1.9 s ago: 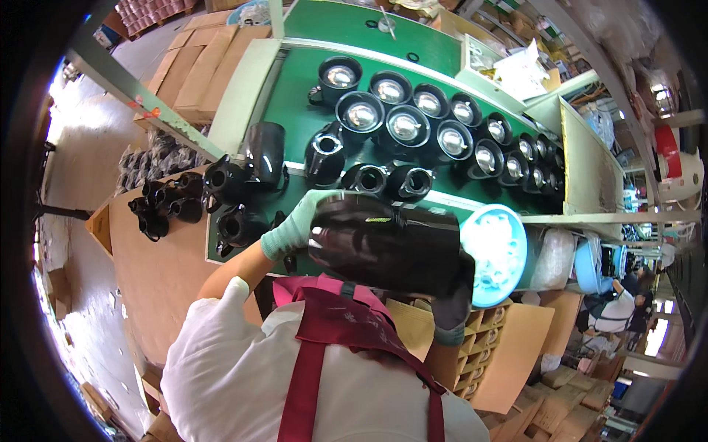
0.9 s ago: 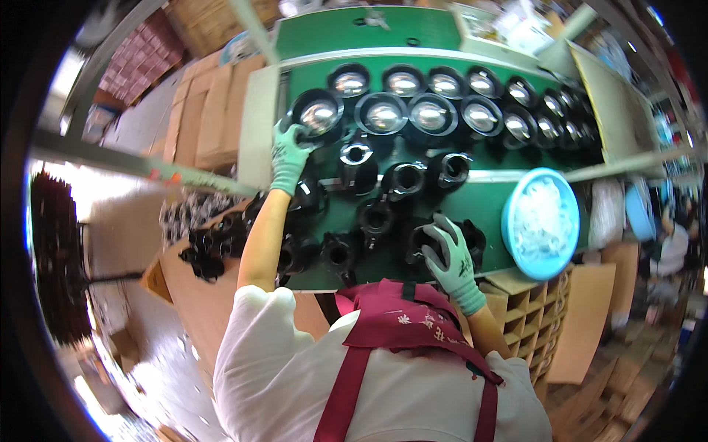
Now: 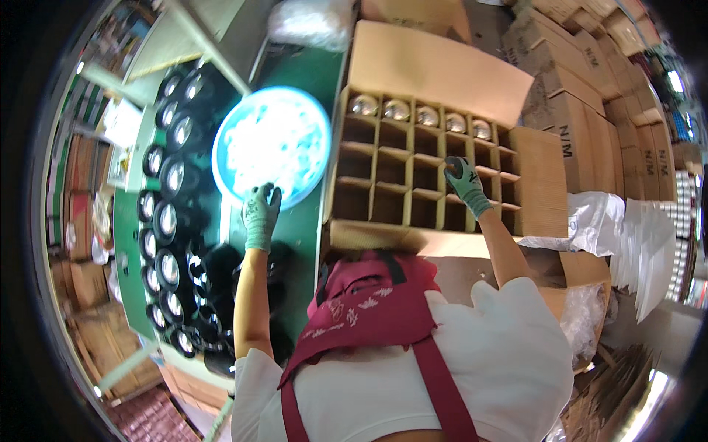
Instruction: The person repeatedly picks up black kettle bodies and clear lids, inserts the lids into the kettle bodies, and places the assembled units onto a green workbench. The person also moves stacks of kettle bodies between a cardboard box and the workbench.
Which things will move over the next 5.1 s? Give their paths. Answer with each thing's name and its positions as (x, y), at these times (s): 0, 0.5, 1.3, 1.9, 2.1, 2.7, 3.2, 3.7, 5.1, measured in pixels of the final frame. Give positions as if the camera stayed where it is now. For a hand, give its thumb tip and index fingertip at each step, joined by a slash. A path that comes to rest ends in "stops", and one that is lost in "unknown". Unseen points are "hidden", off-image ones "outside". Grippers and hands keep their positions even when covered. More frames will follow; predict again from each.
black kettle body: (260, 270) (260, 270) (260, 270) (260, 270) (260, 270) (260, 270) (243, 277) (288, 282) (226, 235)
silver glass liner: (481, 130) (481, 130) (482, 124) (361, 186) (341, 199) (297, 237) (337, 221) hidden (225, 234)
white plastic ring: hidden hidden hidden (299, 200) (280, 222) (284, 223) (322, 213) hidden hidden
left hand: (278, 194)/(271, 188) (285, 199)/(272, 200) (264, 190)/(256, 193) (304, 218)/(288, 194) (290, 248)/(265, 223) (244, 255)/(215, 240) (218, 290)/(212, 272) (253, 307)/(240, 272) (213, 278)/(195, 265)
right hand: (446, 171)/(449, 161) (470, 140)/(486, 127) (472, 135)/(498, 118) (382, 220)/(379, 204) (366, 226)/(361, 209) (305, 273)/(295, 237) (353, 248)/(348, 226) (330, 263)/(315, 226) (341, 166)/(338, 146)

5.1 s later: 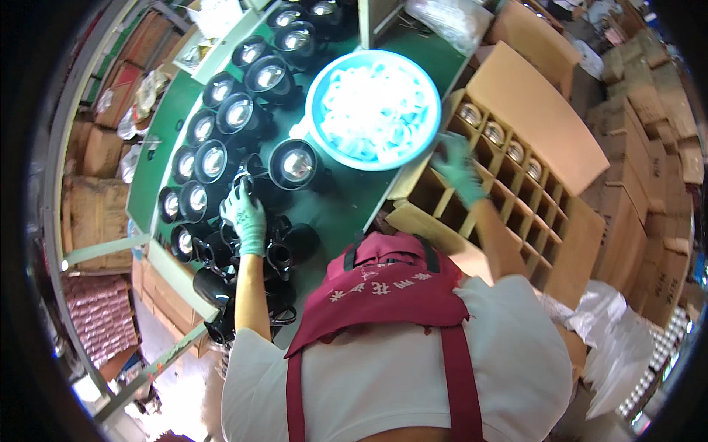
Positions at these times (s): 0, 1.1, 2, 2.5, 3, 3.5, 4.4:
black kettle body: (291, 246) (291, 246) (291, 246) (291, 246) (278, 247) (309, 250) (349, 253)
silver glass liner: (533, 169) (528, 166) (410, 208) (365, 222) (362, 224) (385, 234) hidden
white plastic ring: hidden hidden (372, 210) (340, 217) (346, 216) hidden hidden
left hand: (254, 201)/(243, 180) (381, 162)/(361, 158) (365, 209)/(369, 197) (321, 230)/(287, 202) (287, 254)/(271, 230) (272, 257)/(274, 237) (312, 260)/(310, 232)
right hand: (434, 158)/(440, 139) (520, 173)/(541, 157) (431, 222)/(426, 200) (397, 220)/(369, 204) (355, 243)/(352, 218) (403, 231)/(385, 221) (394, 240)/(384, 217)

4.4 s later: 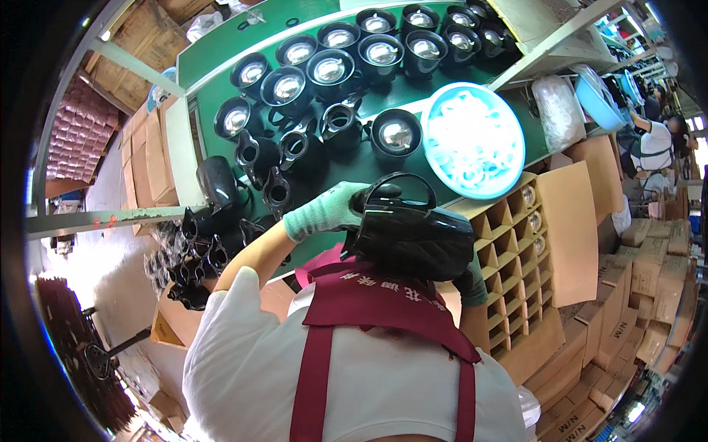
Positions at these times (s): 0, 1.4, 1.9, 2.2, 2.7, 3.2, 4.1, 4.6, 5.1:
black kettle body: (412, 238) (346, 141) stops
black kettle body: (283, 193) (326, 210) (341, 215) (348, 217) (363, 220) (383, 224) (339, 216) (359, 205) (424, 253)
silver glass liner: (539, 245) (539, 245) (539, 245) (530, 248) (538, 239) (508, 236) (465, 238) (455, 253) hidden
white plastic ring: hidden hidden hidden hidden hidden (493, 202) (455, 221) (435, 231) hidden
left hand: (375, 222)/(388, 197) (308, 241)/(326, 222) (316, 231)/(319, 213) (467, 176)/(477, 162) (466, 168)/(458, 166) (485, 209)/(487, 196) (313, 222)/(326, 192) (316, 183)/(327, 172) (389, 235)/(409, 208)
right hand: (448, 250)/(445, 227) (365, 178)/(363, 160) (526, 241)/(540, 242) (527, 240)/(530, 243) (523, 239)/(547, 241) (497, 255)/(517, 242) (485, 251)/(459, 230) (472, 267)/(461, 245) (447, 278)/(465, 234)

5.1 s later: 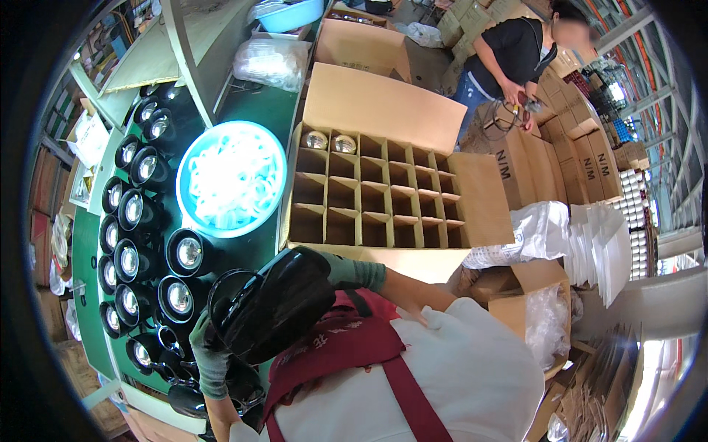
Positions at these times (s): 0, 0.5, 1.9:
black kettle body: (272, 305) (260, 290) (228, 287)
left hand: (237, 329)/(222, 303) (243, 324)/(228, 303) (238, 344)/(223, 348)
right hand: (308, 295)/(281, 253) (285, 297)/(271, 271) (337, 156)/(351, 137)

